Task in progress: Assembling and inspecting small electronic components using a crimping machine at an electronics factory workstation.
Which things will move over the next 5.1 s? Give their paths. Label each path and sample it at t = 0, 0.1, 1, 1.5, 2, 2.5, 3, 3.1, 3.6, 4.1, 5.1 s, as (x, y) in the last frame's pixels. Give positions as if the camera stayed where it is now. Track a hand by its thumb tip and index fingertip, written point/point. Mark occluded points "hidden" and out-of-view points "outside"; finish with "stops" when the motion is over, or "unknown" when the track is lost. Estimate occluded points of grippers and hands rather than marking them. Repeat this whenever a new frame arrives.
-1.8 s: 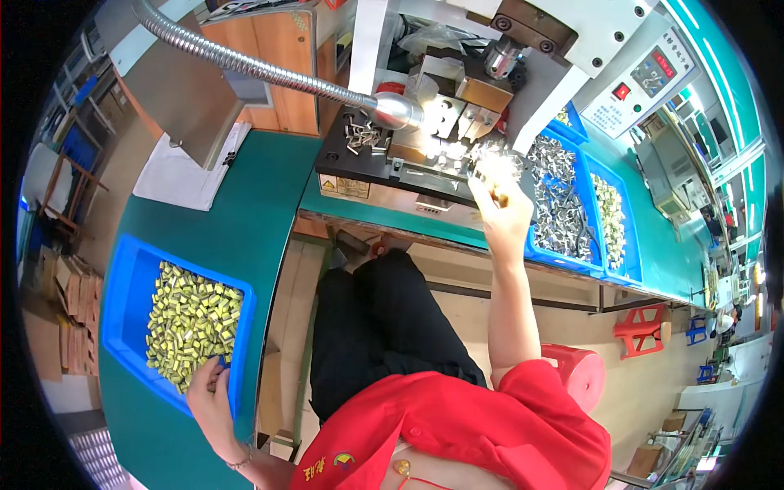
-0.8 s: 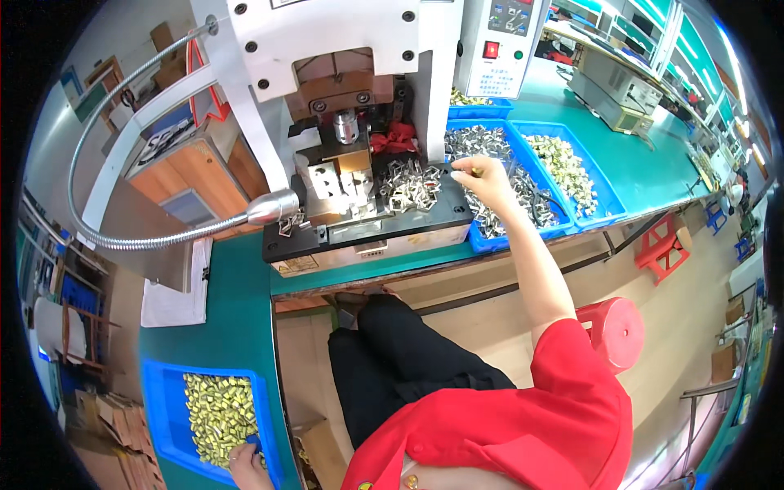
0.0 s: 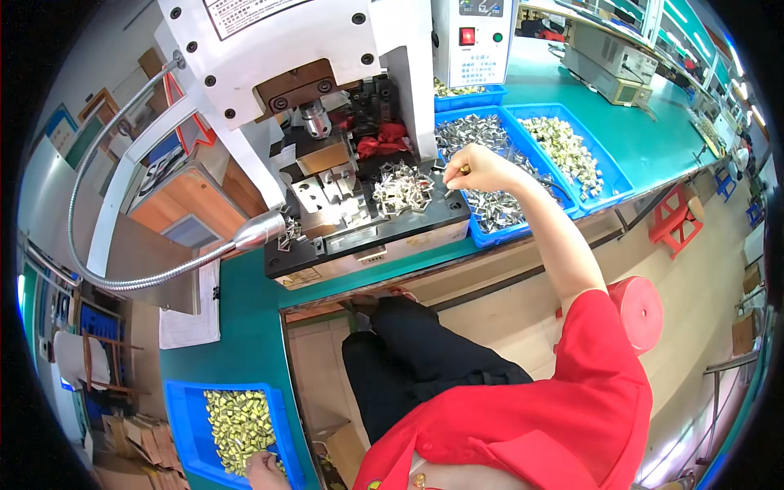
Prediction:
small yellow transformer: (464, 169) (464, 167) (517, 171) hidden hidden hidden hidden hidden hidden hidden hidden
small yellow transformer: hidden hidden (229, 454) (313, 425) (381, 364) (392, 366) (387, 369) (386, 370) (390, 366) (396, 366) (399, 367)
U-shaped metal clip: (440, 170) (439, 173) (490, 170) (452, 201) (418, 335) (414, 354) (406, 355) (406, 355) (406, 357) (404, 362) (408, 364)
left hand: (271, 460)/(264, 455) (271, 460)/(264, 455) (225, 467)/(221, 452) (304, 430)/(298, 413) (375, 370)/(375, 352) (383, 374)/(385, 357) (381, 373)/(382, 357) (380, 373)/(380, 358) (381, 374)/(382, 357) (392, 374)/(388, 359) (394, 374)/(393, 359)
right hand: (451, 186)/(449, 178) (449, 184)/(446, 176) (501, 181)/(500, 162) (449, 216)/(445, 196) (419, 354)/(403, 330) (411, 367)/(399, 352) (408, 368)/(396, 350) (409, 368)/(395, 349) (408, 370)/(394, 350) (407, 373)/(392, 354) (411, 373)/(397, 360)

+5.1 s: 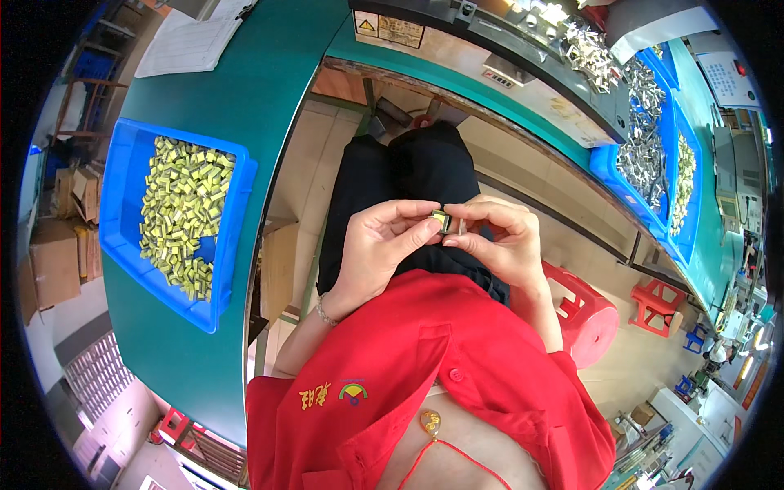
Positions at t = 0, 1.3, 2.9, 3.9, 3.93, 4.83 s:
small yellow transformer: (440, 220) (437, 222) (426, 197) hidden hidden hidden
left hand: (430, 225)/(436, 204) (430, 232)/(436, 214) (421, 199)/(421, 186) (189, 259)/(169, 242) (189, 260)/(169, 244) (201, 253)/(191, 243)
right hand: (448, 237)/(448, 211) (446, 230)/(446, 202) (480, 185)/(473, 157) (550, 35)/(552, 23) (549, 33)/(550, 21) (627, 92)/(630, 88)

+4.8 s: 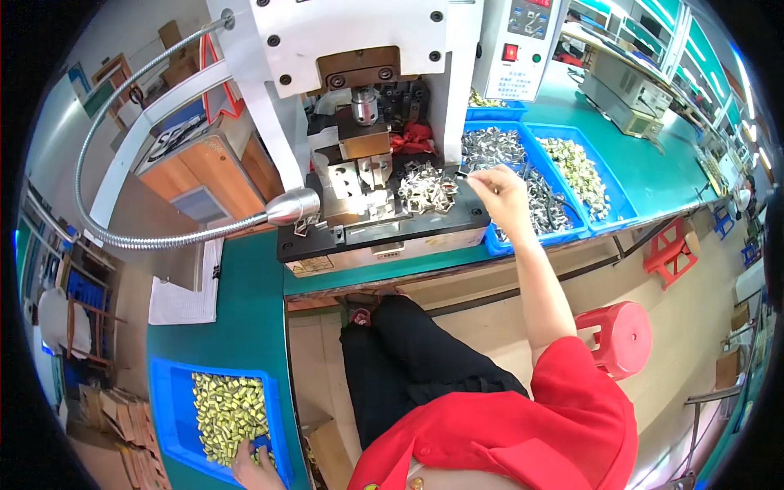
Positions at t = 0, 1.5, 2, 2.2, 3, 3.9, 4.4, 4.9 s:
small yellow transformer: hidden hidden hidden (453, 329) (439, 347) hidden hidden hidden
small yellow transformer: hidden (346, 391) (394, 362) (397, 354) (396, 360) (403, 362) stops
U-shaped metal clip: (462, 174) (443, 301) (432, 327) (432, 324) (414, 351) (415, 356) (415, 359) hidden
left hand: (259, 447)/(247, 443) (343, 391)/(342, 381) (386, 363)/(387, 347) (388, 359)/(387, 341) (392, 369)/(387, 350) (404, 372)/(391, 356) (414, 377)/(398, 356) (413, 372)/(403, 359)
right hand: (472, 182)/(473, 176) (431, 311)/(429, 293) (430, 337)/(426, 318) (432, 335)/(422, 312) (419, 359)/(406, 340) unknown

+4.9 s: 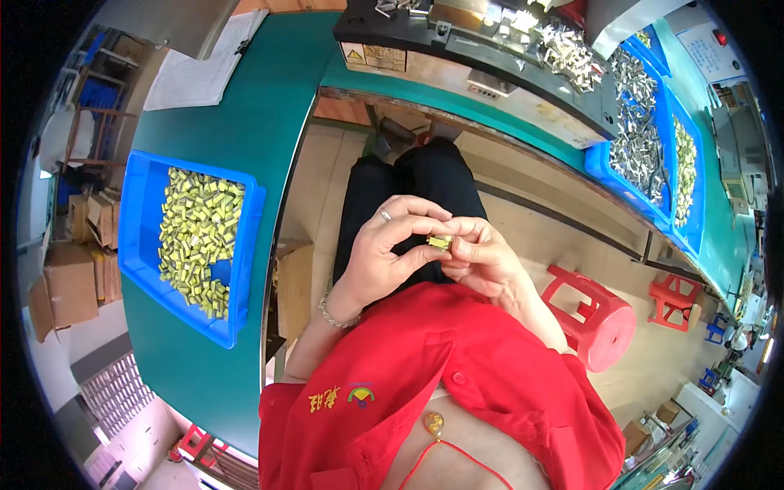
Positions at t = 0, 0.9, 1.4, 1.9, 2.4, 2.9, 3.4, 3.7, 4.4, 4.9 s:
small yellow transformer: hidden hidden (471, 234) (469, 244) (462, 228) (458, 240) (456, 240) (454, 239) (491, 167) (556, 61)
small yellow transformer: (440, 241) (403, 225) (418, 230) (421, 234) (420, 231) (431, 252) (427, 247) (429, 251) (451, 167) hidden
left hand: (442, 252)/(440, 231) (409, 239)/(404, 217) (418, 237)/(413, 216) (414, 238)/(412, 222) (421, 243)/(413, 216) (431, 265)/(431, 239) (434, 263)/(431, 236) (430, 262)/(427, 239) (403, 263)/(370, 203) (221, 289)/(184, 268)
right hand: (457, 245)/(434, 231) (521, 47)/(531, 40) (432, 235)/(433, 218) (432, 234)/(433, 229) (430, 249)/(428, 216) (435, 259)/(430, 243) (432, 252)/(429, 240) (431, 257)/(428, 247) (456, 174)/(459, 155) (525, 38)/(522, 34)

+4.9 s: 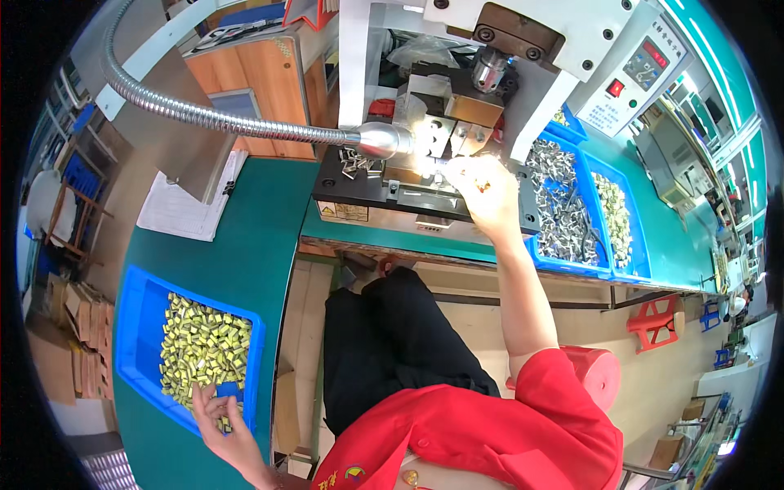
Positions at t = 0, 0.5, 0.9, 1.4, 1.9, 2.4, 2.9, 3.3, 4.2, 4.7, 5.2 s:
small yellow transformer: (483, 186) (479, 188) (497, 217) (508, 278) (494, 283) (485, 197) (544, 220) hidden hidden hidden hidden
left hand: (230, 402)/(195, 381) (238, 403)/(222, 388) (238, 402)/(233, 395) (239, 402)/(234, 393) (237, 402)/(232, 392) (238, 400)/(235, 393) (230, 398)/(225, 389) (231, 390)/(217, 378) (404, 395)/(399, 395) (395, 402)/(388, 390) (391, 407)/(384, 394)
right hand: (457, 174)/(454, 171) (451, 176)/(457, 163) (466, 208)/(472, 193) (484, 271)/(486, 259) (471, 277)/(473, 266) (453, 188)/(465, 174) (528, 201)/(537, 199) (631, 222)/(636, 214) (436, 337)/(437, 333) (438, 375)/(436, 371) (431, 372)/(429, 368)

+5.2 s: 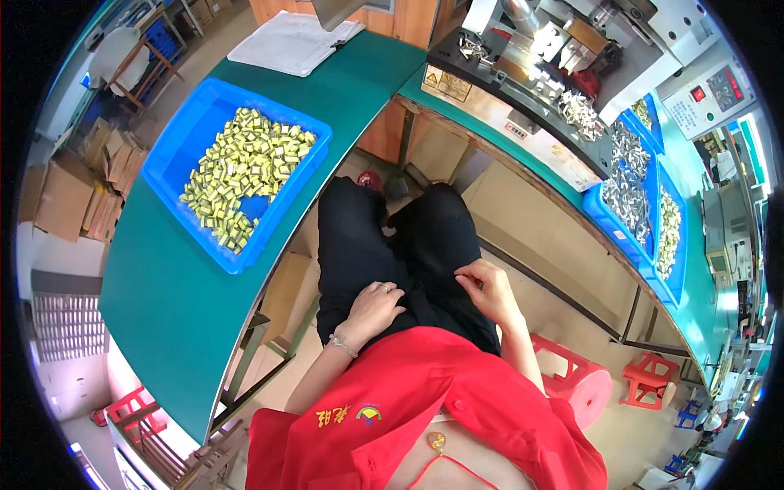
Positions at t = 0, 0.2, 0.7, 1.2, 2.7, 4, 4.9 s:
U-shaped metal clip: hidden hidden hidden hidden hidden (597, 136) (581, 179)
left hand: (401, 309)/(399, 293) (397, 307)/(396, 291) (324, 239)/(322, 224) (269, 193)/(269, 176) (398, 223)/(407, 217) (406, 223)/(412, 215) (403, 217)/(410, 206)
right hand: (461, 278)/(461, 273) (463, 269)/(462, 264) (476, 245)/(476, 240) (501, 218)/(502, 212) (615, 135)/(619, 133) (599, 144)/(600, 143) (590, 187)/(587, 168)

